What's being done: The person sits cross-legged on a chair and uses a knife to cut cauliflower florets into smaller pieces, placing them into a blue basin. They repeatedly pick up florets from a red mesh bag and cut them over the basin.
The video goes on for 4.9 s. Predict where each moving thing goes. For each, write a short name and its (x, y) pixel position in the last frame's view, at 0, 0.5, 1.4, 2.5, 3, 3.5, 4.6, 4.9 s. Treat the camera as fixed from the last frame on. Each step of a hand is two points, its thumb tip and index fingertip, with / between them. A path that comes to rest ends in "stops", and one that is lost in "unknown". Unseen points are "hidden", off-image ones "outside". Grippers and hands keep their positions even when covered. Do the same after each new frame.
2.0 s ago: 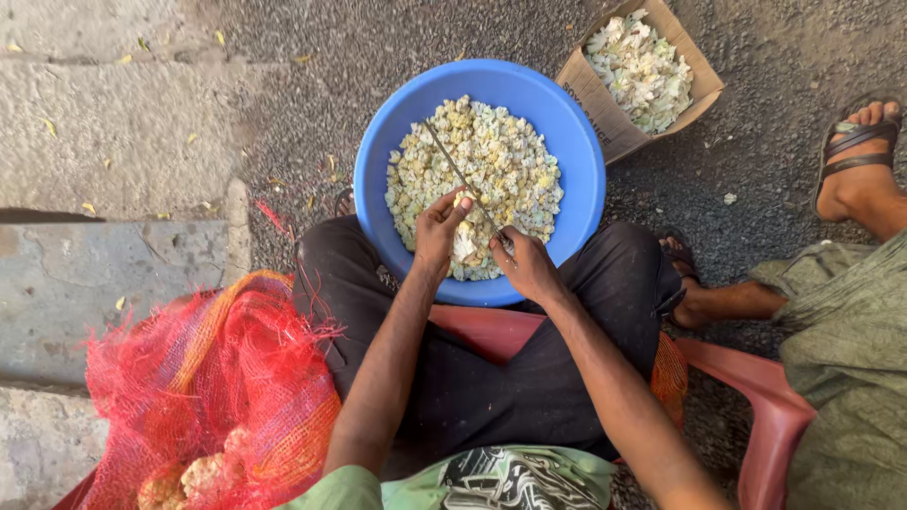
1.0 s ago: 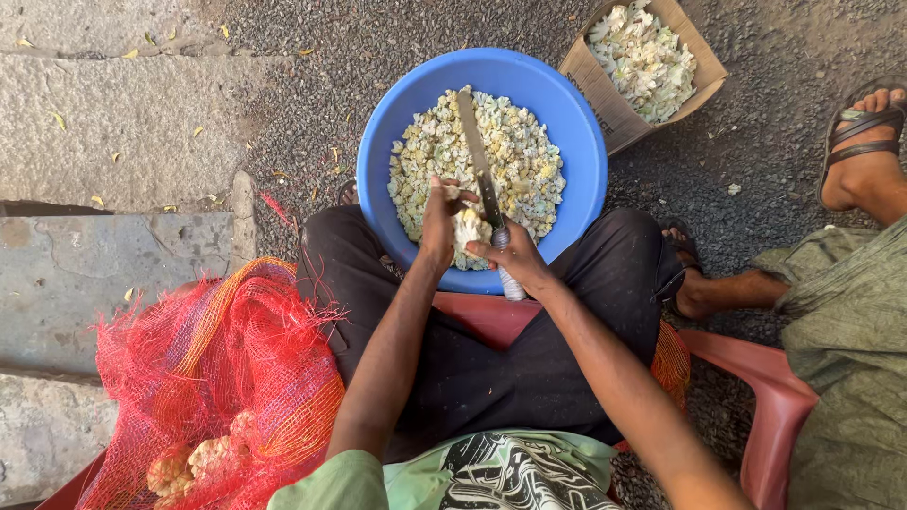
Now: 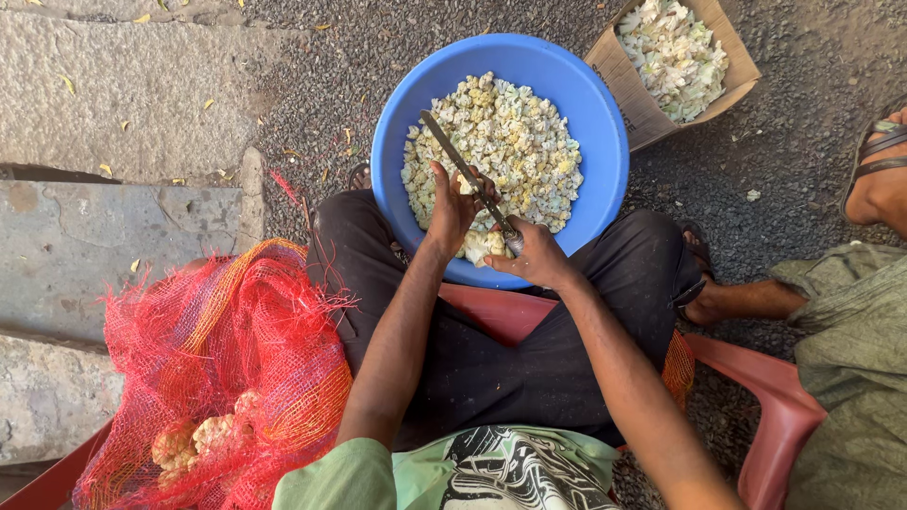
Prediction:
long knife with wrapped handle: (473, 183) (471, 185) (511, 154) (520, 162) (458, 188) (534, 166) (497, 213) (480, 178)
white cauliflower piece: (483, 244) (475, 250) hidden (481, 206) (485, 219) (498, 216) (489, 209) (485, 214)
left hand: (432, 166)/(478, 180) (481, 171)/(489, 178) (621, 18)/(574, 20) (464, 179)/(479, 173) (488, 197)/(496, 194) (494, 205)/(510, 193) (496, 199)/(495, 178) (491, 193)/(494, 195)
right hand: (486, 263)/(495, 234) (474, 263)/(483, 233) (500, 227)/(505, 221) (505, 217)/(509, 215) (485, 240)/(493, 241) (510, 215)/(520, 200) (493, 241)/(505, 229) (488, 242)/(500, 234)

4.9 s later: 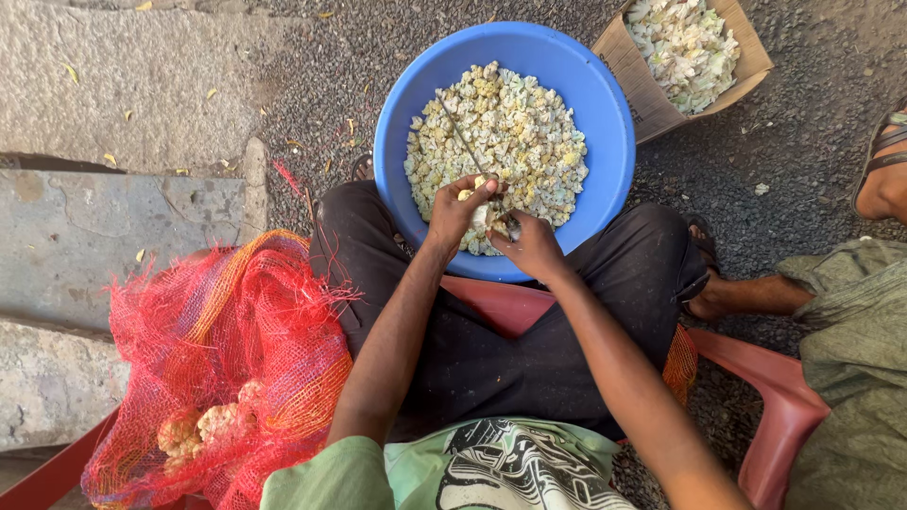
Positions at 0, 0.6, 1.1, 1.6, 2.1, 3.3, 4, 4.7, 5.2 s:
long knife with wrapped handle: (480, 170) (566, 161) (501, 168) (488, 168) (530, 166) (482, 170) (536, 158) (480, 189) (463, 181)
white cauliflower piece: (486, 207) (506, 207) (488, 200) (487, 195) (490, 201) (481, 197) (481, 191) (473, 203) (474, 196)
left hand: (492, 185)/(495, 187) (514, 203)/(514, 176) (486, 178)/(492, 167) (494, 183)/(493, 172) (488, 179)/(500, 170) (492, 184)/(487, 175) (469, 183)/(489, 167) (482, 191)/(486, 177) (475, 177)/(477, 168)
right hand: (489, 235)/(500, 227) (527, 197)/(526, 194) (507, 214)/(514, 223) (504, 216)/(511, 222) (512, 205)/(507, 210) (498, 216)/(497, 229) (513, 205)/(516, 205) (482, 239)/(486, 255) (478, 229)/(485, 232)

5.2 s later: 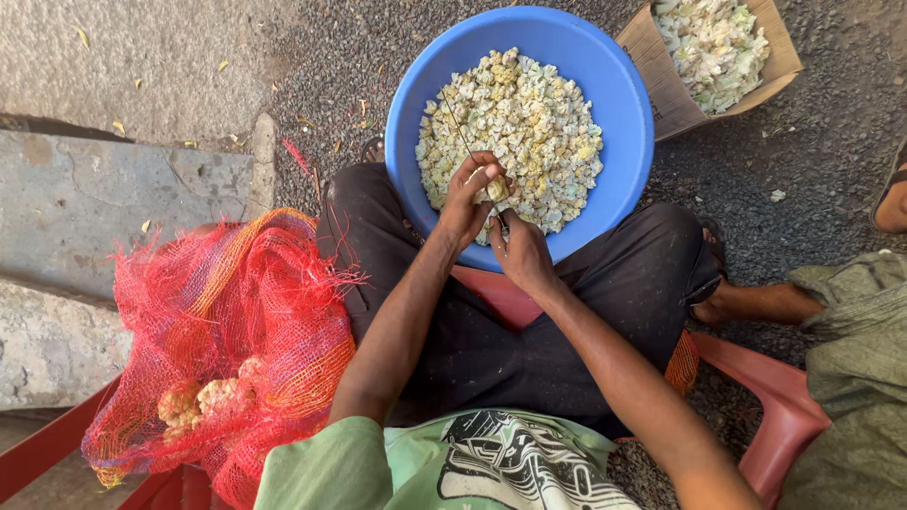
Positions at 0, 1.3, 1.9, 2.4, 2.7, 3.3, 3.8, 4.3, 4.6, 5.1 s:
long knife with wrapped handle: (480, 173) (762, 81) (568, 162) (570, 143) (553, 153) (552, 156) (552, 150) (563, 166) (501, 180) (499, 185)
white cauliflower piece: (490, 188) (505, 173) (530, 190) (532, 180) (516, 188) (522, 197) (520, 189) (491, 177) (499, 185) (504, 183)
left hand: (493, 169)/(495, 160) (505, 181)/(488, 154) (527, 198)/(522, 178) (528, 189)/(526, 171) (526, 192)/(520, 172) (525, 185)/(504, 163) (527, 192)/(522, 171) (500, 177)/(498, 158) (474, 160)/(496, 170) (504, 163)/(516, 162)
right hand: (492, 222)/(499, 226) (714, 76)/(732, 71) (533, 201)/(541, 185) (538, 189)/(549, 186) (530, 197)/(541, 192) (532, 200)/(532, 189) (530, 200)/(533, 198) (545, 195)/(542, 196) (514, 219)/(526, 227) (503, 223)/(511, 230)

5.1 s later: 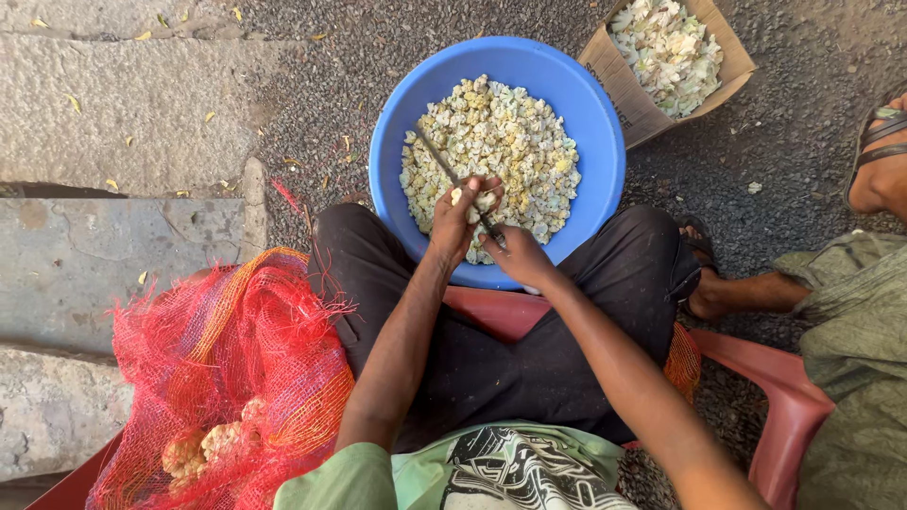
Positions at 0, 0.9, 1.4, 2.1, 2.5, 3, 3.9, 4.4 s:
long knife with wrapped handle: (472, 203) (504, 178) (485, 190) (519, 184) (502, 180) (476, 194) (498, 195) (538, 159)
white cauliflower piece: (475, 201) (488, 207) (474, 215) (494, 206) (480, 205) (470, 197) hidden hidden
left hand: (472, 182)/(484, 179) (479, 188)/(487, 189) (471, 189)/(466, 194) (494, 197)/(501, 189) (457, 191)/(470, 178) (486, 190)/(469, 177) (472, 187)/(467, 175) (460, 186)/(461, 180)
right hand: (480, 238)/(490, 245) (507, 220)/(514, 226) (493, 235)/(506, 242) (500, 219)/(500, 225) (499, 221)/(509, 225) (492, 237)/(502, 236) (499, 233)/(502, 237) (525, 201)/(527, 204)

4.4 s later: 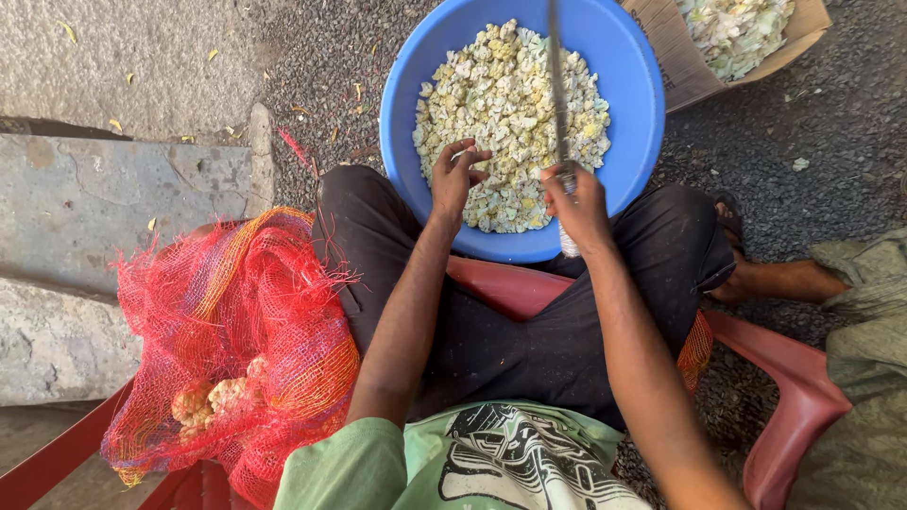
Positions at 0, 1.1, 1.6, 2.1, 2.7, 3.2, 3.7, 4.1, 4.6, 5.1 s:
long knife with wrapped handle: (561, 127) (562, 126) (559, 121) (566, 127) (518, 123) (283, 230) (223, 327) (218, 315) (398, 146) (598, 119)
large cream cauliflower chunk: (234, 397) (234, 397) (234, 397) (234, 397) (234, 397) (234, 397) (234, 397) (221, 394) (297, 244) (517, 171)
left hand: (471, 151)/(472, 143) (509, 137)/(507, 134) (504, 222)/(519, 186) (510, 131)/(510, 90) (480, 191)/(486, 157) (210, 371)/(204, 344) (214, 385)/(201, 370) (257, 398)/(235, 359) (308, 206)/(303, 158) (515, 170)/(503, 141)
right hand: (542, 174)/(543, 178) (541, 166)/(542, 169) (540, 166)/(539, 169) (546, 159)/(543, 164) (502, 185)/(521, 140) (325, 300)/(319, 279) (259, 364)/(258, 349) (257, 353)/(260, 342) (402, 238)/(391, 201) (570, 164)/(562, 155)

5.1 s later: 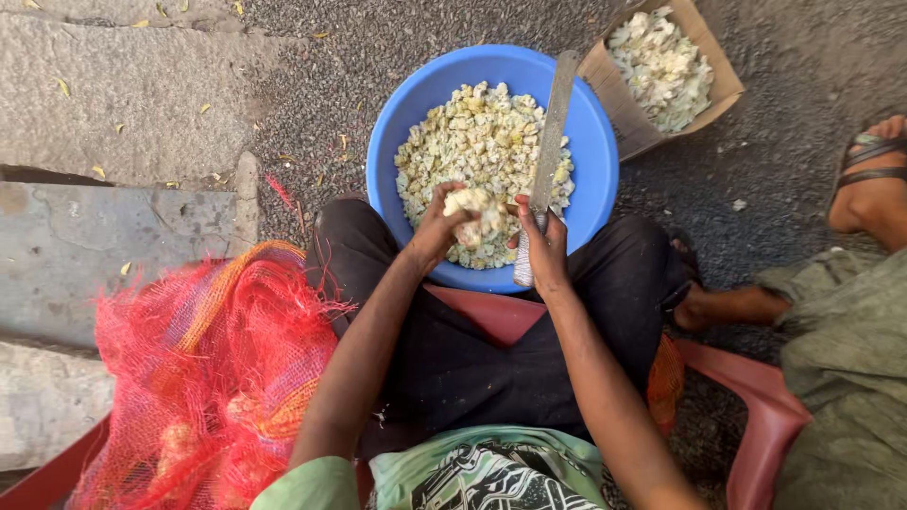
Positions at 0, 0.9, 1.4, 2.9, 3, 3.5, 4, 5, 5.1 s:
long knife with wrapped handle: (544, 170) (495, 189) (469, 190) (434, 193) (434, 195) (490, 145) (642, 182) (613, 178) (607, 175)
large cream cauliflower chunk: (473, 214) (455, 201) (452, 203) (437, 185) (434, 181) (464, 203) (590, 188) (576, 180) (569, 179)
left hand: (475, 214)/(465, 190) (463, 188)/(465, 188) (477, 207)/(464, 190) (379, 176)/(441, 156) (373, 177)/(437, 154) (431, 189)/(461, 176) (490, 183)/(503, 174) (341, 168)/(340, 153) (244, 191)/(219, 193)
right hand: (522, 208)/(517, 201) (487, 232)/(483, 239) (465, 247)/(469, 253) (452, 237)/(457, 222) (448, 235)/(453, 219) (470, 222)/(490, 189) (592, 196)/(589, 196) (582, 191)/(573, 194) (577, 190)/(568, 192)

